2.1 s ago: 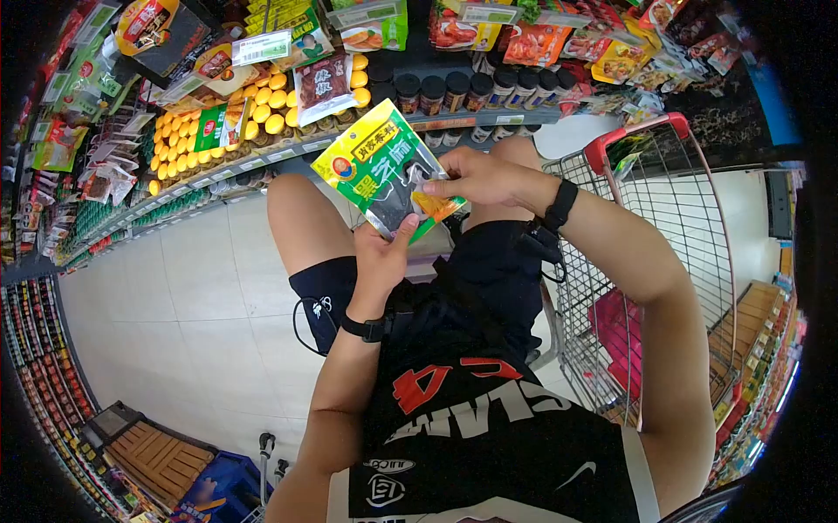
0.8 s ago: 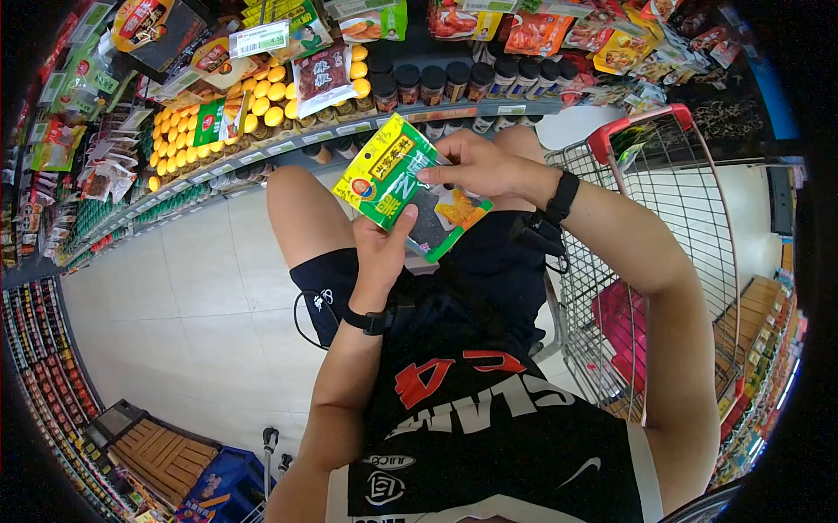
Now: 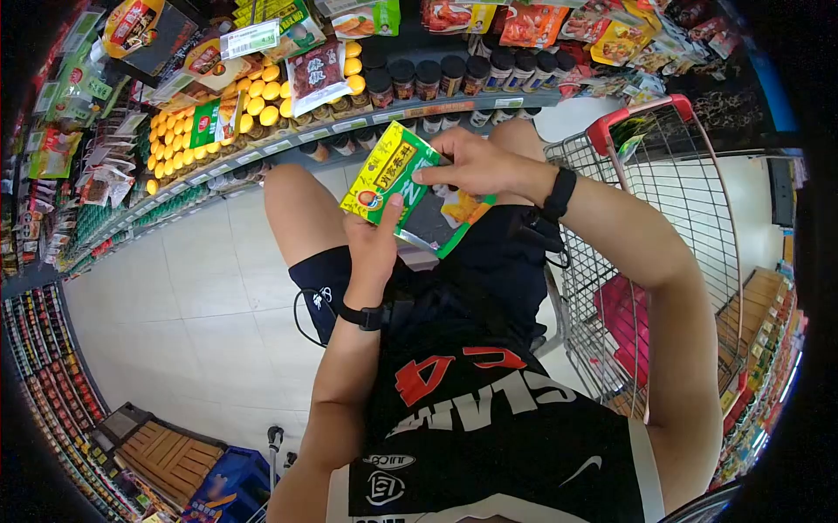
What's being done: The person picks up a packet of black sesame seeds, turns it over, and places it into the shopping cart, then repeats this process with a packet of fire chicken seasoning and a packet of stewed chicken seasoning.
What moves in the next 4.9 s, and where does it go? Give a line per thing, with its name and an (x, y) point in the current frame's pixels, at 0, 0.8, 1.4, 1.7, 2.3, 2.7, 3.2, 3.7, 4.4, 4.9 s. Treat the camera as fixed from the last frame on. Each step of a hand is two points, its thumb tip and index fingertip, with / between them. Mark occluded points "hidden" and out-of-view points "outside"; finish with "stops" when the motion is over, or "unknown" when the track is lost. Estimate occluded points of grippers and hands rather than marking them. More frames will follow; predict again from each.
green and yellow black sesame packet: (416, 190) (410, 183) (405, 165) (402, 151) (395, 155) (391, 158) (404, 154) (406, 158) (409, 167) (407, 175)
left hand: (399, 195)/(396, 185) (410, 186)/(394, 166) (406, 193)/(408, 188) (409, 197)/(413, 192) (420, 200)/(418, 190) (424, 199)/(420, 189) (421, 204)/(420, 196) (409, 196)/(410, 187) (412, 210)/(410, 199) (393, 196)/(390, 181)
right hand: (422, 185)/(416, 180) (427, 195)/(430, 186) (434, 188)/(431, 182) (433, 183)/(429, 173) (440, 191)/(439, 180) (433, 189)/(434, 186) (427, 171)/(430, 167) (427, 176)/(425, 173) (426, 191)/(428, 173) (424, 171)/(414, 163)

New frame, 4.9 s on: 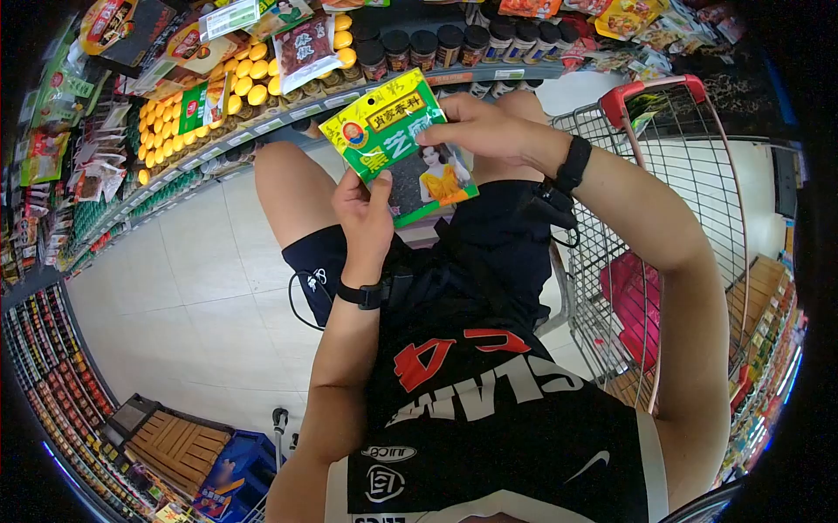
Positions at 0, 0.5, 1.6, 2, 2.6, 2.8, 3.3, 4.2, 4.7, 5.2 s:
green and yellow black sesame packet: (401, 149) (401, 161) (398, 136) (415, 137) (710, 25) (762, 107) (682, 166) (678, 142) (680, 136) (655, 130)
left hand: (387, 172)/(383, 156) (388, 170)/(388, 161) (411, 173)/(411, 169) (406, 171)/(388, 179) (392, 174)/(391, 158) (409, 170)/(409, 159) (437, 179)/(442, 172) (432, 182)/(436, 183) stops
right hand: (418, 144)/(409, 137) (416, 158)/(407, 150) (418, 148)/(414, 138) (433, 140)/(401, 88) (721, 22)/(703, 14) unknown

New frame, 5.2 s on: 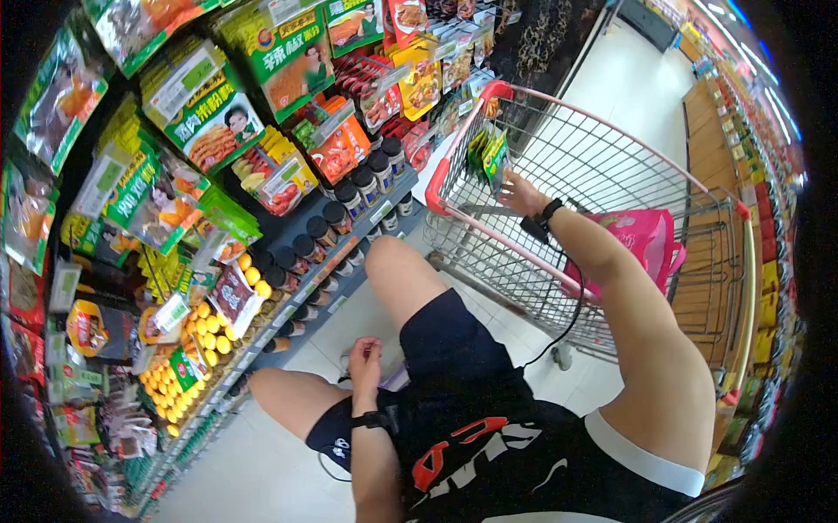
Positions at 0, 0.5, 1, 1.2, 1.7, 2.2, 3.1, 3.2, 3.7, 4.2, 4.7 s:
left hand: (376, 344)/(379, 341) (379, 340)/(379, 340) (377, 342)/(376, 342) (376, 343)/(376, 343) (377, 341)/(377, 341) (373, 346)/(374, 343) (252, 360)/(258, 363) (213, 343)/(214, 344) (114, 227)/(94, 249) (108, 214)/(77, 243) (110, 235)/(80, 267)
right hand: (507, 167)/(500, 173) (504, 161)/(500, 160) (505, 166)/(501, 175) (505, 164)/(497, 171) (505, 164)/(500, 168) (500, 173)/(512, 181) (372, 330)/(363, 316) (373, 328)/(363, 314) (369, 338)/(362, 321) stops

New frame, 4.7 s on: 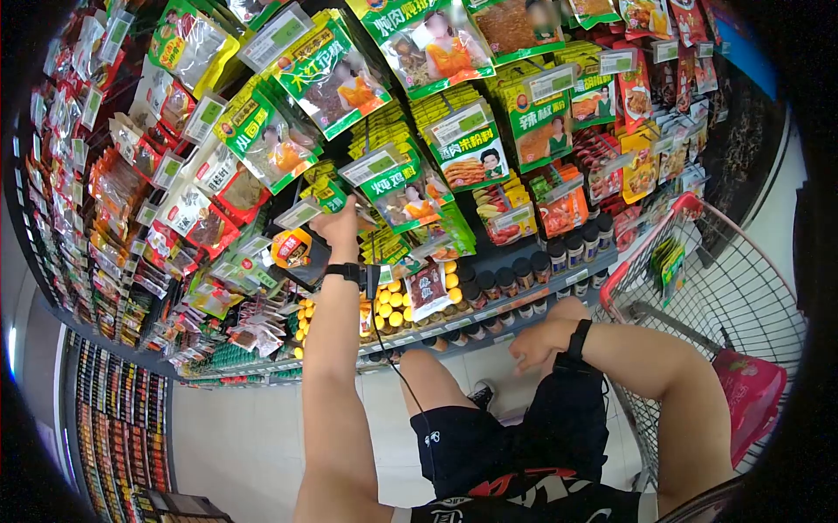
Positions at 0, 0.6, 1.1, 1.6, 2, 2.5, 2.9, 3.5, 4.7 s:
green and yellow black sesame packet: (330, 197) (350, 266) (467, 334) (472, 349) (475, 362) (478, 370) (483, 363) (479, 359) (473, 365)
left hand: (351, 197)/(310, 205) (373, 268)/(329, 261) (490, 348)/(438, 313) (448, 350)/(448, 349) (442, 354)/(447, 354) (435, 358)/(436, 348) (427, 359)/(444, 347) (461, 361)/(457, 351) (464, 369)/(462, 364)
right hand: (517, 372)/(525, 357) (508, 371)/(507, 357) (487, 337)/(486, 337) (487, 327)/(483, 332) (484, 328)/(492, 335) (487, 328)/(474, 330) (496, 324)/(479, 331) (494, 325)/(480, 329) (483, 360)/(480, 353)

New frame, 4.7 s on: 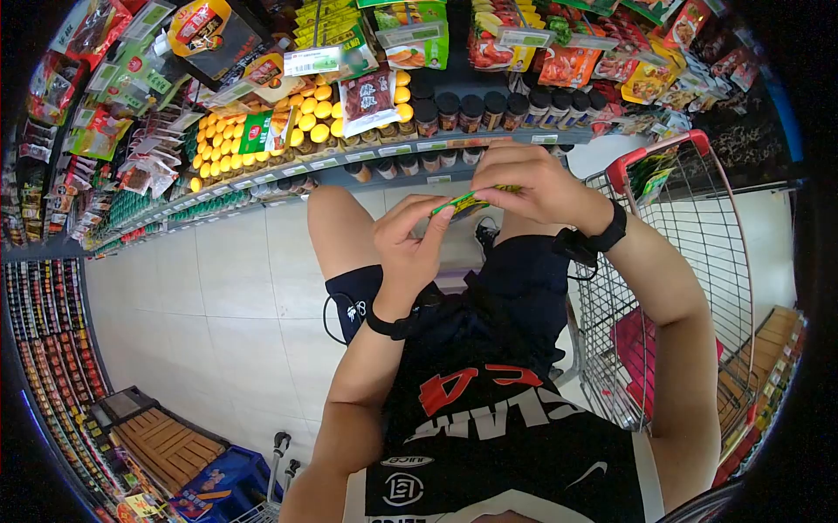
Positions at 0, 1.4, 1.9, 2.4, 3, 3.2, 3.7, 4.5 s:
green and yellow black sesame packet: (466, 204) (454, 199) (451, 193) (450, 183) (446, 188) (453, 191) (456, 206) (452, 225)
left hand: (449, 208)/(447, 199) (407, 201)/(407, 198) (409, 202)/(403, 189) (418, 207)/(409, 196) (435, 220)/(430, 213) (436, 216)/(430, 208) (447, 214)/(442, 209) (460, 217)/(456, 210)
right hand: (485, 200)/(481, 187) (493, 191)/(494, 182) (490, 183)/(490, 172) (494, 173)/(495, 164) (499, 181)/(497, 170) (501, 182)/(498, 170) (482, 208)/(478, 197) (481, 218)/(479, 206)

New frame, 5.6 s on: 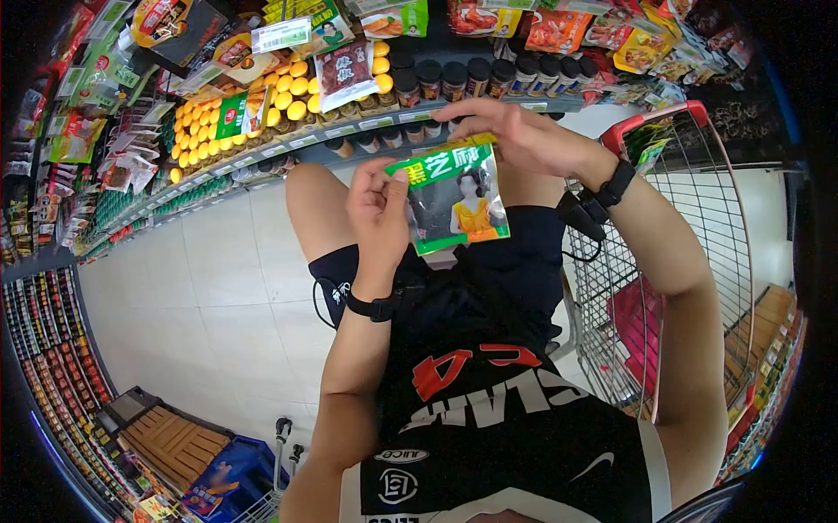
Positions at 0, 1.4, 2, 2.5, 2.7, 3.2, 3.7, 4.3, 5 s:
green and yellow black sesame packet: (452, 196) (435, 173) (432, 176) (447, 179) (438, 165) (458, 178) (504, 117) (707, 167) (656, 163)
left hand: (401, 171)/(397, 165) (390, 176)/(397, 172) (386, 179)/(387, 175) (373, 185)/(372, 170) (365, 179)/(368, 172) (416, 179)/(414, 184) (411, 229)/(403, 235) (418, 215)/(415, 222) (406, 225)/(405, 231)
right hand: (487, 129)/(450, 126) (472, 126)/(464, 130) (475, 149)/(467, 139) (477, 129)/(469, 117) (468, 126)/(473, 122) (467, 147)/(459, 142) (560, 99)/(561, 107) (749, 167)/(742, 161) (674, 156)/(670, 153)

